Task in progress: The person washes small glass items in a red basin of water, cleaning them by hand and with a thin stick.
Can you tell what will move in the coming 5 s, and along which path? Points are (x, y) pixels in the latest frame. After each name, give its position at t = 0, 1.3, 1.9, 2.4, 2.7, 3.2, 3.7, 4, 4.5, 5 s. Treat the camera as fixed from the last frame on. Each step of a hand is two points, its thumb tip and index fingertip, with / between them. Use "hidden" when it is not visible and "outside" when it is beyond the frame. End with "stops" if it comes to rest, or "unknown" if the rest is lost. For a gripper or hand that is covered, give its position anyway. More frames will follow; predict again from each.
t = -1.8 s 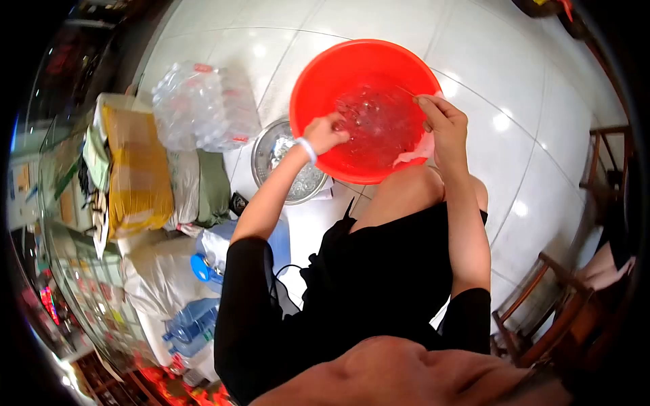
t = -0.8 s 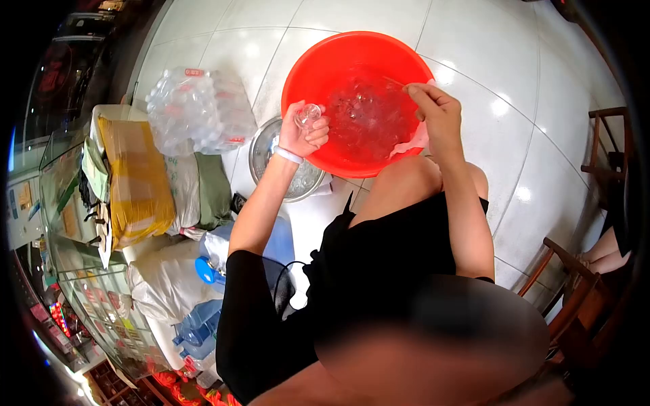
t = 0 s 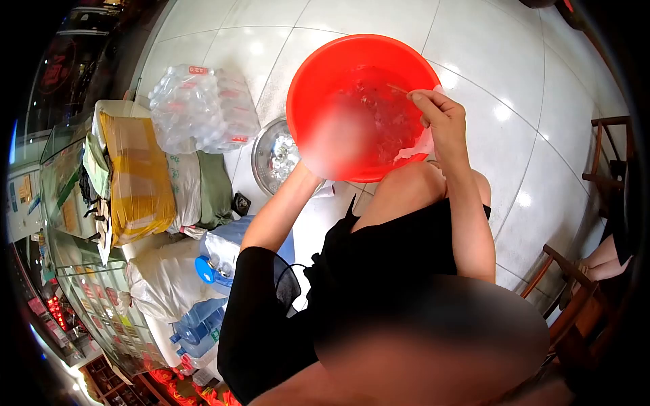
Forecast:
thin wooden stick: (399, 89) (381, 127) (383, 124) (378, 125) (381, 123) (384, 119) (380, 130) stops
left hand: (340, 115)/(362, 124) (352, 115)/(378, 134) (351, 112)/(377, 138) (354, 112)/(382, 126) (347, 115)/(371, 114) (347, 111)/(374, 112) (351, 117)/(375, 142) (351, 113)/(377, 117) (353, 120)/(377, 130) (352, 118)/(372, 129)
right hand: (415, 98)/(409, 97) (393, 127)/(388, 126) (396, 122)/(390, 121) (388, 128)/(384, 129) (393, 122)/(387, 122) (392, 122)/(388, 122) (389, 131)/(387, 133) (391, 124)/(388, 127) (387, 132)/(386, 130) (386, 132)/(383, 134)

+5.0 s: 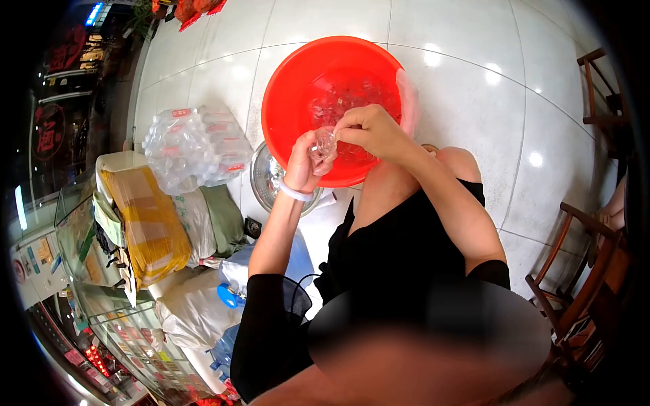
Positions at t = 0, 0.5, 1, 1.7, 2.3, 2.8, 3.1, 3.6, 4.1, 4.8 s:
small clear stemmed glass: (324, 145) (329, 140) (316, 139) (315, 137) (322, 146) (325, 145) (312, 132) (332, 106) (331, 104) (328, 99)
thin wooden stick: (333, 133) (340, 130) (332, 125) (329, 129) (334, 138) (339, 139) (334, 126) (362, 76) (377, 63) (386, 59)
left hand: (310, 130)/(334, 135) (316, 123)/(336, 143) (308, 123)/(311, 146) (301, 119)/(322, 144) (315, 130)/(336, 143) (320, 135)/(333, 136) (311, 133)/(317, 123) (318, 139)/(322, 129) (327, 137)/(329, 128) (336, 114)/(340, 106)
right hand: (343, 136)/(342, 138) (349, 124)/(348, 124) (339, 119)/(335, 121) (338, 121)/(333, 124) (343, 139)/(344, 138) (349, 137)/(352, 137) (348, 122)/(344, 123) (383, 79)/(375, 79) (400, 74)/(392, 73) (402, 69)/(394, 67)

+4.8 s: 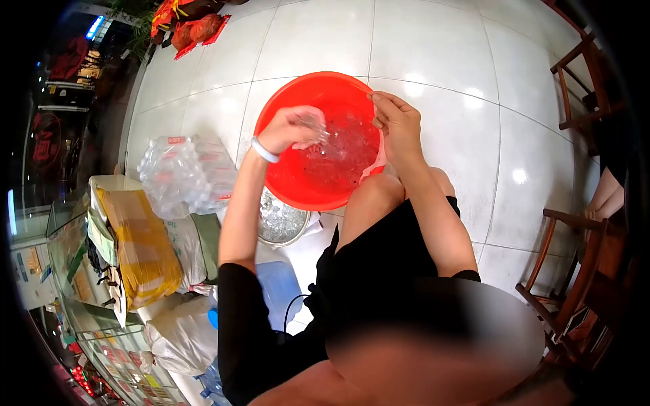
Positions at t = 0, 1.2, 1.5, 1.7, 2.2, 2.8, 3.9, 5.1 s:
small clear stemmed glass: (313, 128) (271, 196) (278, 193) (282, 185) (285, 170) (293, 164) (305, 154) (307, 156)
thin wooden stick: (362, 90) (339, 110) (337, 112) (337, 112) (323, 133) (315, 153) (319, 150) (322, 147)
left hand: (321, 141)/(323, 133) (256, 183)/(290, 193) (263, 182)/(298, 187) (266, 175)/(299, 179) (270, 148)/(289, 167) (278, 148)/(297, 158) (300, 140)/(307, 144) (304, 137)/(305, 154)
right hand: (374, 98)/(369, 97) (353, 116)/(349, 115) (351, 117)/(347, 116) (351, 116)/(347, 117) (338, 132)/(333, 133) (326, 148)/(323, 148) (326, 151)/(321, 154) (330, 146)/(322, 148)

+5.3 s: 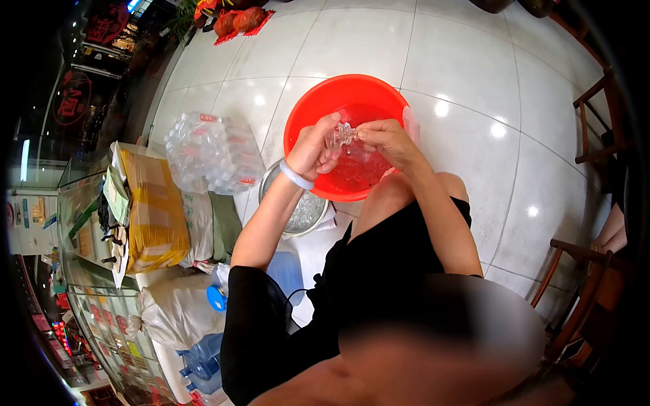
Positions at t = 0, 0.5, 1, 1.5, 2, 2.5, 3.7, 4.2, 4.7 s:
small clear stemmed glass: (340, 135) (340, 131) (335, 142) (338, 132) (337, 141) (336, 133) (335, 136) (323, 157) hidden
thin wooden stick: (354, 133) (355, 124) (350, 133) (350, 125) (352, 132) (351, 128) (352, 131) (373, 101) (376, 97)
left hand: (335, 116)/(339, 139) (327, 108)/(350, 134) (326, 117)/(346, 143) (337, 122)/(342, 123) (327, 119)/(343, 148) (341, 133)/(343, 120) (328, 115)/(339, 136) (325, 152)/(327, 147) (349, 158)/(348, 149)
right hand: (360, 132)/(353, 134) (361, 124)/(354, 125) (357, 134)/(353, 136) (359, 126)/(352, 129) (358, 132)/(351, 133) (359, 129)/(353, 131) (358, 129)/(350, 130) (387, 108)/(382, 107) (391, 104)/(384, 103)

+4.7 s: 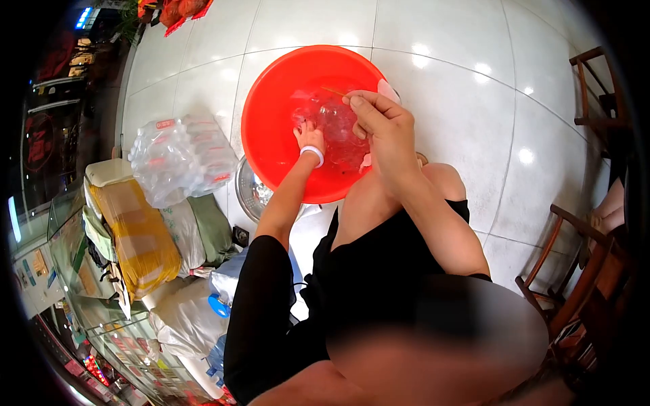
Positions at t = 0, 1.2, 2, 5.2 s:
thin wooden stick: (334, 92) (336, 96) (335, 94) (352, 82)
left hand: (322, 141)/(319, 131) (320, 134)/(323, 125) (325, 126)/(323, 114) (302, 130)/(310, 125)
right hand: (356, 101)/(347, 98) (358, 102)/(347, 101) (357, 102)/(348, 100) (376, 92)/(364, 89)

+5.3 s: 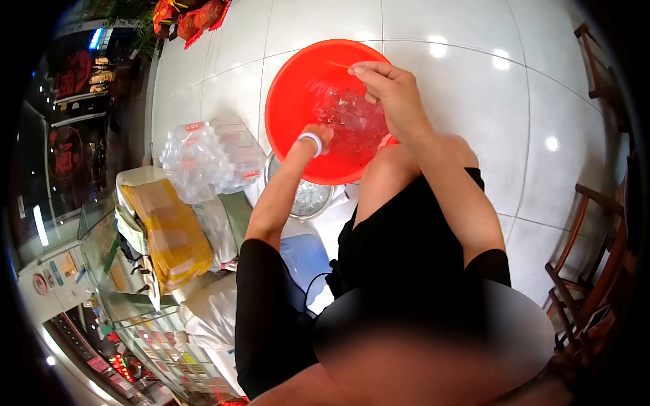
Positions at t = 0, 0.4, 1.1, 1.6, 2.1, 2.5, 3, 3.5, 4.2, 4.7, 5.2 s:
small clear stemmed glass: (314, 115) (324, 114) (329, 116) (248, 157) (305, 191) hidden hidden hidden hidden hidden hidden
thin wooden stick: (339, 65) (342, 62) (353, 65) (350, 65) (341, 78) (346, 70) hidden hidden hidden hidden hidden
left hand: (333, 132)/(331, 128) (331, 129)/(330, 124) (332, 127)/(332, 118) (249, 152)/(251, 152) (313, 192)/(303, 197) (282, 175)/(278, 174) (338, 99)/(339, 93) (384, 100)/(376, 92) (358, 120)/(355, 113) (350, 139)/(348, 133) (376, 157)/(375, 152)
right hand: (357, 71)/(349, 72) (361, 69)/(354, 70) (365, 73)/(361, 73) (360, 73)/(356, 74) (348, 83)/(345, 85) (354, 76)/(347, 80) (320, 124)/(317, 129) (329, 109)/(325, 112) (331, 96)/(327, 104) (330, 107)/(325, 114) (348, 113)/(339, 123)

